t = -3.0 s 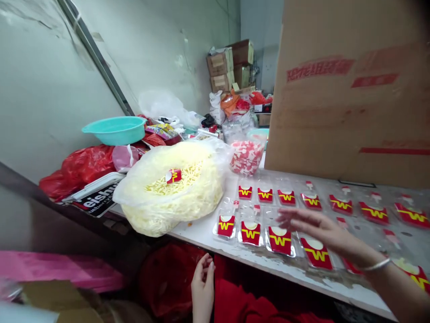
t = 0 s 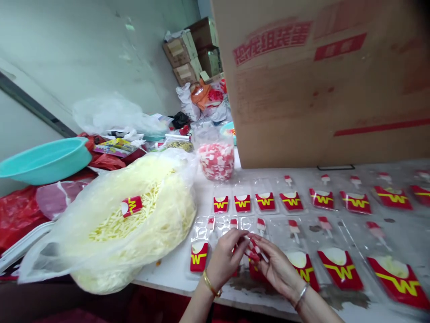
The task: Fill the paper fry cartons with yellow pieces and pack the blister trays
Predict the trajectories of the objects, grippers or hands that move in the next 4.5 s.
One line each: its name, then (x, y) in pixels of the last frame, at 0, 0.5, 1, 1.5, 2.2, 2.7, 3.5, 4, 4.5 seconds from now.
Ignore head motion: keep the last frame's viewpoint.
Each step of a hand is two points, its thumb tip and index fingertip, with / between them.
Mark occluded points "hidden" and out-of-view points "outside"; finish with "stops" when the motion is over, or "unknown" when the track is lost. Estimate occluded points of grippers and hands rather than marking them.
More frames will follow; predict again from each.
bunch of red-and-white toy popsicles: (255, 252) (303, 225) (311, 216) (304, 209) (288, 221) (285, 214) (277, 226) (270, 221) hidden
red-and-white toy popsicle: hidden hidden hidden (291, 207) (242, 179) (244, 181) (244, 184) stops
red-and-white toy popsicle: hidden hidden hidden hidden hidden hidden (230, 174) (224, 181) (223, 181)
left hand: (246, 242)/(251, 239) (263, 175)/(262, 180) (268, 181)/(268, 181) (296, 202)/(294, 203) (241, 175)/(242, 178) (249, 186)/(247, 186) (231, 175)/(229, 176) (227, 182)/(226, 181) (215, 205)/(217, 206)
right hand: (256, 241)/(254, 236) (306, 217)/(301, 214) (315, 209)/(310, 207) (308, 202)/(303, 199) (290, 212)/(286, 209) (298, 204)/(282, 204) (286, 208)/(275, 208) (277, 206)/(268, 207) (210, 101)/(208, 108)

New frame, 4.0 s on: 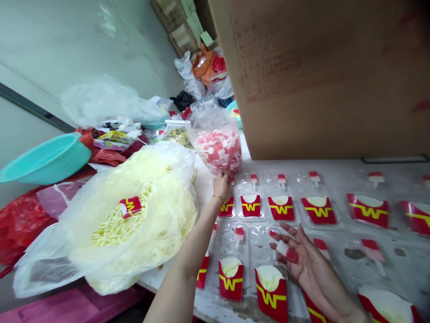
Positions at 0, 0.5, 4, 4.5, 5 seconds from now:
left hand: (232, 180)/(231, 178) (211, 223)/(215, 223) unknown
right hand: (299, 232)/(285, 226) (191, 67)/(195, 81) unknown

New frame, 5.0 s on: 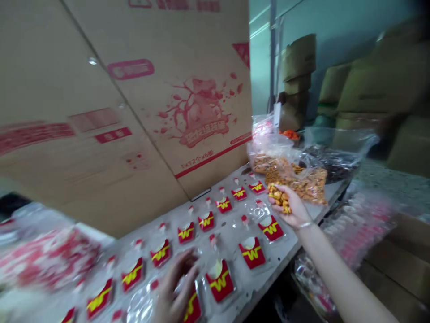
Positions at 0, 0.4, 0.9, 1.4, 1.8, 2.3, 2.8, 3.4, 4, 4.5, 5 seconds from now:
handful of orange-yellow toy food pieces: (279, 199) outside outside outside outside outside outside outside outside (129, 312) (137, 305)
small orange-yellow toy food piece: hidden hidden hidden hidden hidden hidden hidden (74, 302) (89, 302) (92, 296) (92, 296)
small orange-yellow toy food piece: hidden hidden hidden hidden hidden hidden hidden hidden hidden (113, 292) (119, 274)
left hand: (205, 267)/(203, 251) (203, 309)/(202, 311) outside outside outside outside outside/(67, 317) (78, 301)/(83, 296) (85, 308)/(94, 301) (117, 294)/(119, 294) (122, 275)/(124, 276)
right hand: (276, 188)/(273, 191) (206, 300)/(205, 297) outside outside outside outside outside outside/(112, 321) (109, 313)/(119, 311) (130, 292)/(129, 295) (138, 280)/(137, 293)

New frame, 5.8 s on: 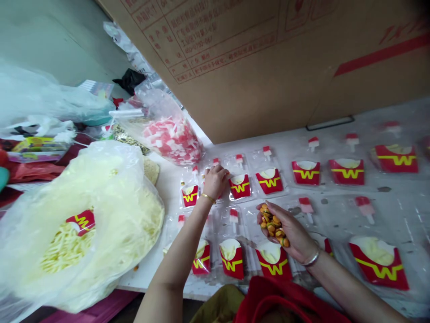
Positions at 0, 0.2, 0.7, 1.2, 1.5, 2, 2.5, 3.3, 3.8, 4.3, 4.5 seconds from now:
handful of orange-yellow toy food pieces: (273, 225) (271, 225) (279, 228) (288, 223) (286, 223) (293, 218) (295, 215) (327, 208) (363, 213) (385, 220) (401, 213)
small orange-yellow toy food piece: hidden hidden hidden (276, 205) (275, 201) (258, 184) (256, 166) stops
small orange-yellow toy food piece: hidden hidden hidden hidden hidden hidden hidden (307, 171) (298, 152) (315, 146) (315, 146)
small orange-yellow toy food piece: hidden hidden hidden hidden hidden hidden hidden hidden hidden (377, 189) (379, 164)
left hand: (229, 175)/(229, 175) (229, 176)/(230, 176) (270, 210)/(270, 209) (277, 210)/(276, 205) (273, 200)/(272, 200) (257, 182)/(258, 183) (260, 165)/(257, 168) (305, 171)/(301, 172) (292, 154)/(296, 157) (386, 191)/(371, 191) (381, 164)/(371, 162)
right hand: (269, 204)/(260, 209) (269, 202)/(259, 209) (271, 205)/(265, 212) (282, 197)/(273, 214) (280, 201)/(273, 209) (287, 198)/(284, 210) (290, 193)/(285, 205) (330, 187)/(318, 195) (359, 189)/(347, 200) (386, 189)/(362, 200) (409, 186)/(388, 195)

